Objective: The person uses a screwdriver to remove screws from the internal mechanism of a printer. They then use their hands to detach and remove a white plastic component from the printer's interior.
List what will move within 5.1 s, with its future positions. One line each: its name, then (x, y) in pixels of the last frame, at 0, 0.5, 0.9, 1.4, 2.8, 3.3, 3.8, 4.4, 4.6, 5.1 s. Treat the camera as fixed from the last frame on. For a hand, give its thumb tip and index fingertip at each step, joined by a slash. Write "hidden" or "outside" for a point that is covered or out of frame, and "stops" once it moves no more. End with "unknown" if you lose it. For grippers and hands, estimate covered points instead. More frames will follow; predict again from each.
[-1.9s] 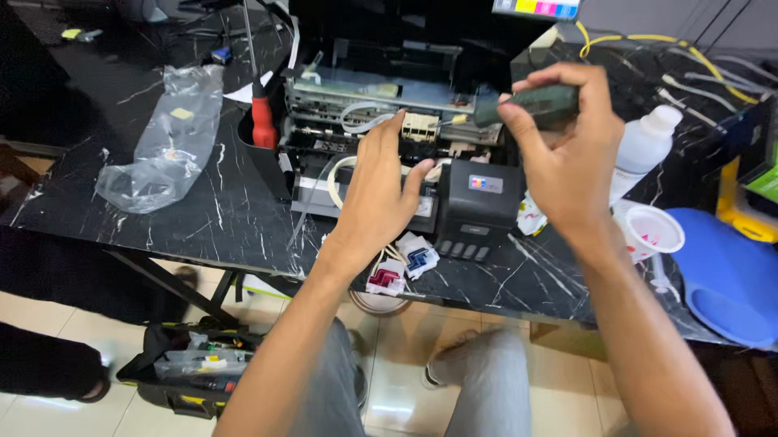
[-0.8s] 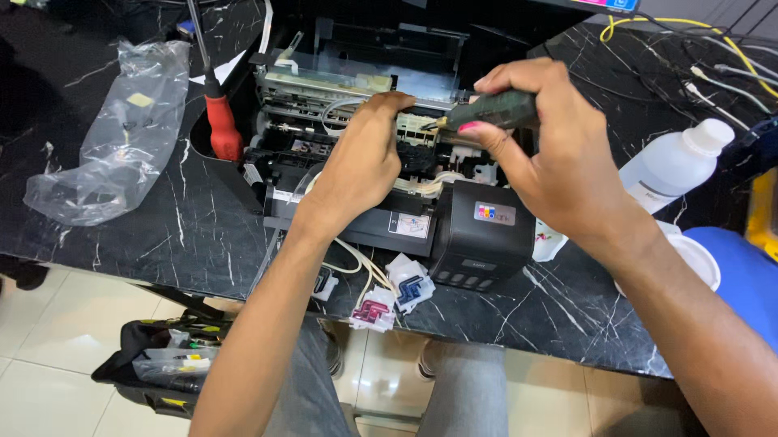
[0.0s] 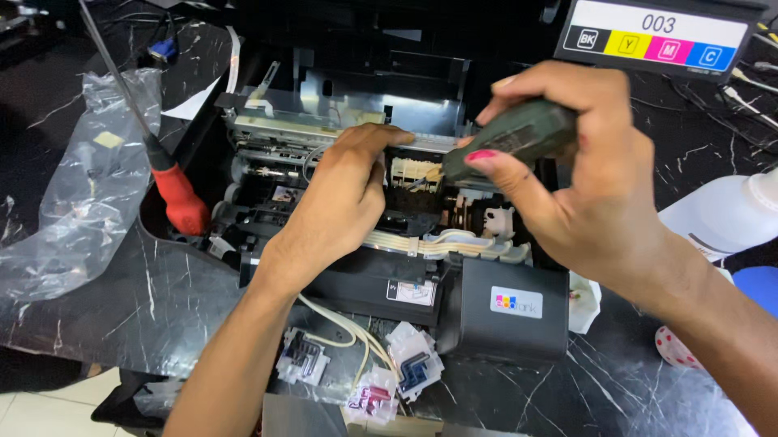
green-handled screwdriver: (484, 152) (453, 142) (430, 136) (417, 141) (410, 134) (401, 138) (392, 142) stops
left hand: (369, 169)/(411, 137) (384, 171)/(409, 157) (383, 181)/(402, 189) (394, 184)/(406, 193) (395, 188)/(399, 195) (391, 192)/(407, 179) (393, 191)/(402, 200) (411, 193)/(388, 189) (411, 197)/(390, 185) (344, 178)/(392, 140)
right hand: (475, 154)/(513, 85) (439, 125)/(469, 69) (413, 117)/(432, 70) (407, 110)/(421, 103) (407, 137)/(389, 83) unknown

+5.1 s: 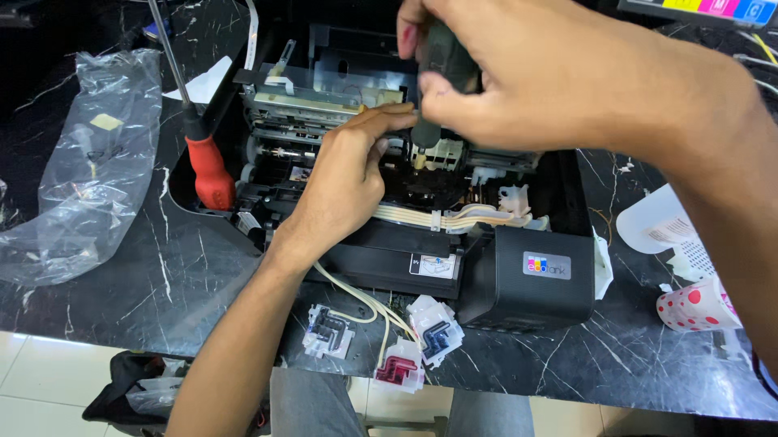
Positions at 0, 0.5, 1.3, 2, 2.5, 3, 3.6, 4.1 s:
green-handled screwdriver: (432, 107) (438, 113) (438, 113) (449, 114) (469, 116) (536, 153) (517, 172) (510, 167)
left hand: (371, 154)/(420, 116) (379, 150)/(421, 124) (384, 149)/(422, 128) (384, 149)/(425, 130) (386, 148)/(425, 129) (396, 128)/(420, 113) (402, 132)/(425, 120) (400, 133)/(425, 120)
right hand: (437, 94)/(414, 56) (415, 72)/(415, 65) (413, 83)/(424, 61) (414, 85)/(425, 60) (446, 118)/(454, 80) (542, 141)/(583, 121) (520, 167)/(544, 150) (513, 160)/(535, 142)

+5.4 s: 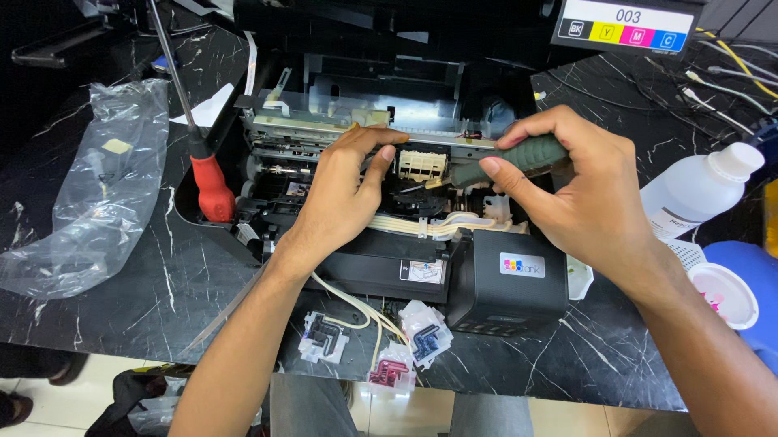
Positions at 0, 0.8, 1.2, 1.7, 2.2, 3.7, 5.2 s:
green-handled screwdriver: (481, 171) (494, 162) (508, 153) (520, 149) (543, 157) (485, 134) (438, 117)
left hand: (387, 149)/(408, 137) (388, 149)/(408, 136) (411, 163)/(414, 139) (423, 175)/(411, 143) (409, 153)/(406, 140) (390, 152)/(415, 138) (409, 149)/(421, 146)
right hand: (490, 159)/(507, 144) (504, 149)/(525, 135) (526, 138)/(554, 127) (550, 134)/(587, 126) (582, 155)/(628, 150) (483, 136)/(519, 83) (432, 105)/(425, 46)

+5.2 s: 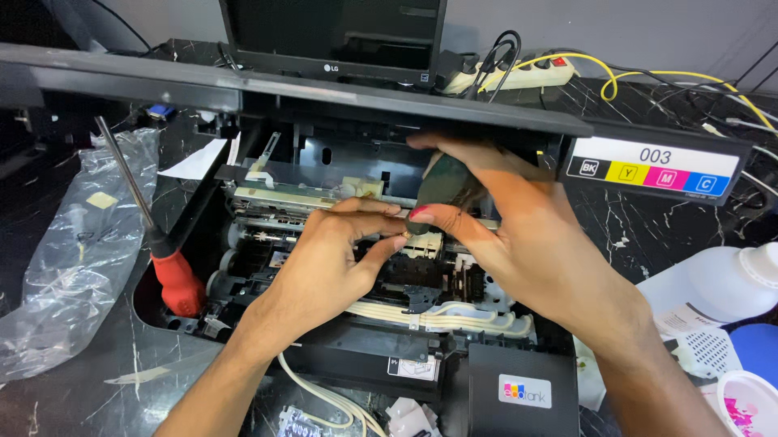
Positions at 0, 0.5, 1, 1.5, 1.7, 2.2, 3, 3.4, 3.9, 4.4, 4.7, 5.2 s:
green-handled screwdriver: (433, 202) (522, 281) outside outside outside outside outside stops
left hand: (399, 240)/(413, 233) (448, 289)/(461, 270) outside outside outside outside (376, 249)/(387, 239) (400, 231)/(413, 222) (383, 259)/(394, 256) (421, 235)/(443, 233) (391, 251)/(416, 250) outside
right hand: (420, 215)/(414, 144) (536, 341)/(595, 313) outside outside outside outside (478, 249)/(461, 245) (473, 251)/(451, 258) (468, 247)/(443, 241) (474, 246)/(437, 238) (470, 267)/(446, 261) outside

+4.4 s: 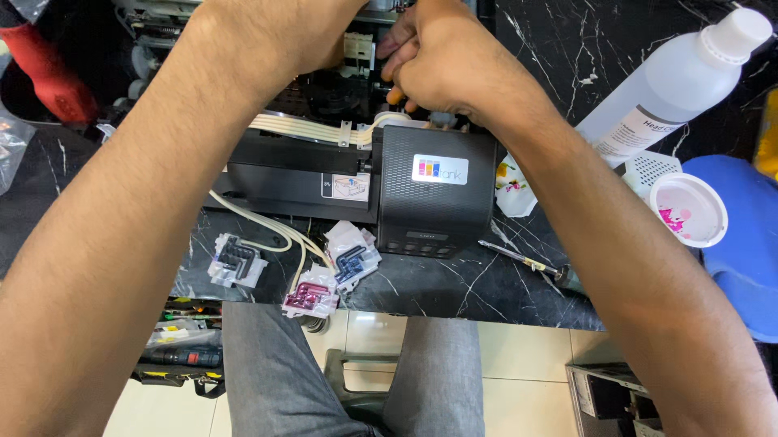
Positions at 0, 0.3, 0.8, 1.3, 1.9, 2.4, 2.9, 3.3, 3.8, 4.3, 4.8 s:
metal tweezers: hidden hidden hidden hidden hidden outside outside outside outside outside (469, 74)
left hand: (355, 43)/(377, 32) (311, 47)/(336, 38) (325, 267)/(398, 196) (366, 367)/(421, 341) (688, 408)/(769, 402) outside outside outside outside outside (394, 66)/(398, 81)
right hand: (419, 62)/(380, 59) (402, 63)/(380, 66) (483, 284)/(486, 235) (441, 374)/(460, 348) (727, 411)/outside outside outside outside outside outside (494, 88)/(487, 79)

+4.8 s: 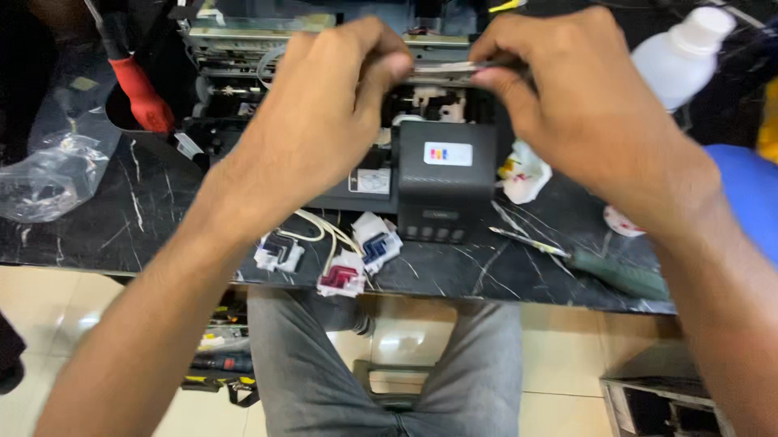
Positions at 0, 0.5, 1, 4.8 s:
metal tweezers: (462, 67) (425, 51) (420, 53) (308, 52)
left hand: (400, 60)/(404, 73) (344, 70)/(368, 36) unknown
right hand: (482, 75)/(476, 69) (443, 49)/(434, 48) (457, 46)/(428, 44) (376, 69)/(379, 21)

